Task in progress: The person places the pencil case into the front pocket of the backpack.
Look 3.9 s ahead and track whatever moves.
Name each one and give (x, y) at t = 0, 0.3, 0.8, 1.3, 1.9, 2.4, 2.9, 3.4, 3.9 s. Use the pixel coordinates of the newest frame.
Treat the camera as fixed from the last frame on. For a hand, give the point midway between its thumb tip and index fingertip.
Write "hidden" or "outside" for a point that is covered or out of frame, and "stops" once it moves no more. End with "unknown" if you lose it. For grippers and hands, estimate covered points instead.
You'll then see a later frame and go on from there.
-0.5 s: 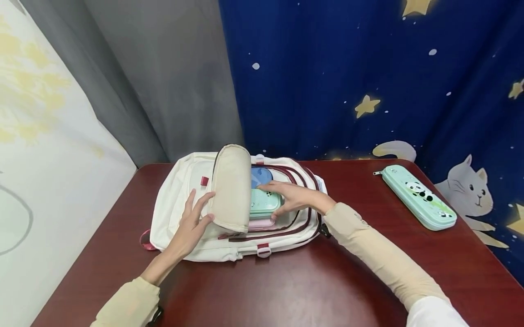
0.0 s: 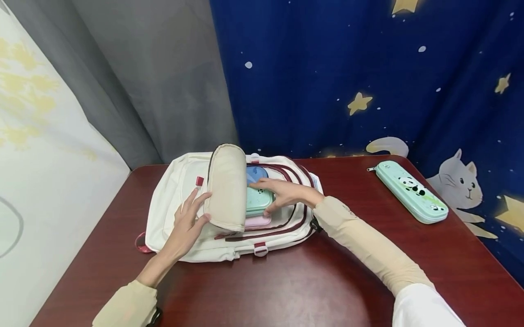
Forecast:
right hand: (252, 200) (250, 200) (251, 197) (258, 198) (265, 195) (319, 186) (409, 188) (415, 196) (413, 195)

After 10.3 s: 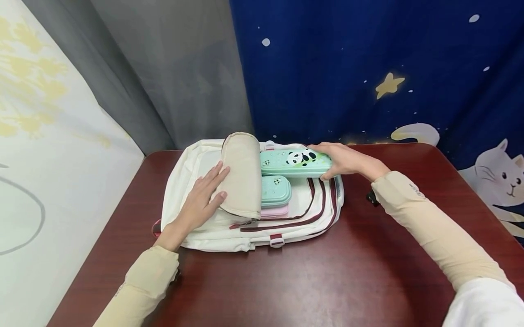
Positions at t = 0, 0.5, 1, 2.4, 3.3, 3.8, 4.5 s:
mint green panda pencil case: (295, 163) (289, 161) (285, 164) (282, 165) (303, 170) (313, 169) (313, 168)
right hand: (311, 162) (306, 160) (299, 164) (300, 167) (325, 176) (336, 179) (338, 178)

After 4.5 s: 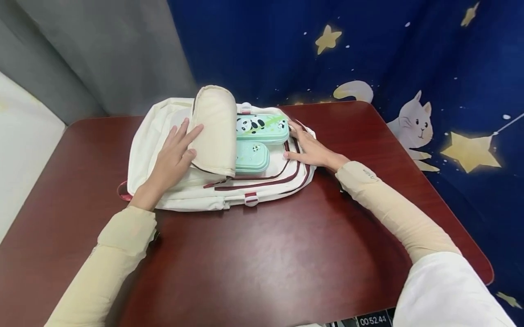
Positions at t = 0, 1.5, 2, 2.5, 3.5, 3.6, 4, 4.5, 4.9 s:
right hand: (283, 136) (279, 139) (278, 140) (276, 140) stops

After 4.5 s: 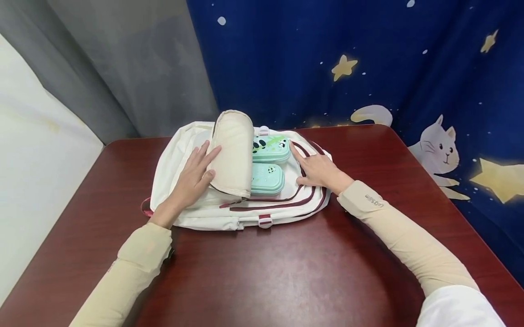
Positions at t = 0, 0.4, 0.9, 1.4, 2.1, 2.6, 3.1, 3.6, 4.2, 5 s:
right hand: (289, 161) (289, 162) (290, 153) (286, 153) (284, 160) (280, 162) (278, 163) (279, 164) (281, 168) (274, 165)

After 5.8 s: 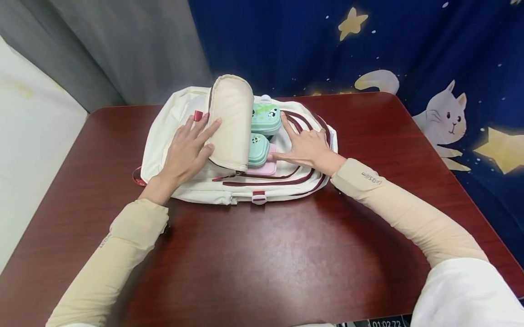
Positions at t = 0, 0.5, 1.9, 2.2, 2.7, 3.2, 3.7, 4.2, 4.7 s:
right hand: (271, 133) (271, 134) (270, 138) (276, 140) (278, 128) (273, 121) (270, 124) (270, 126) (263, 127)

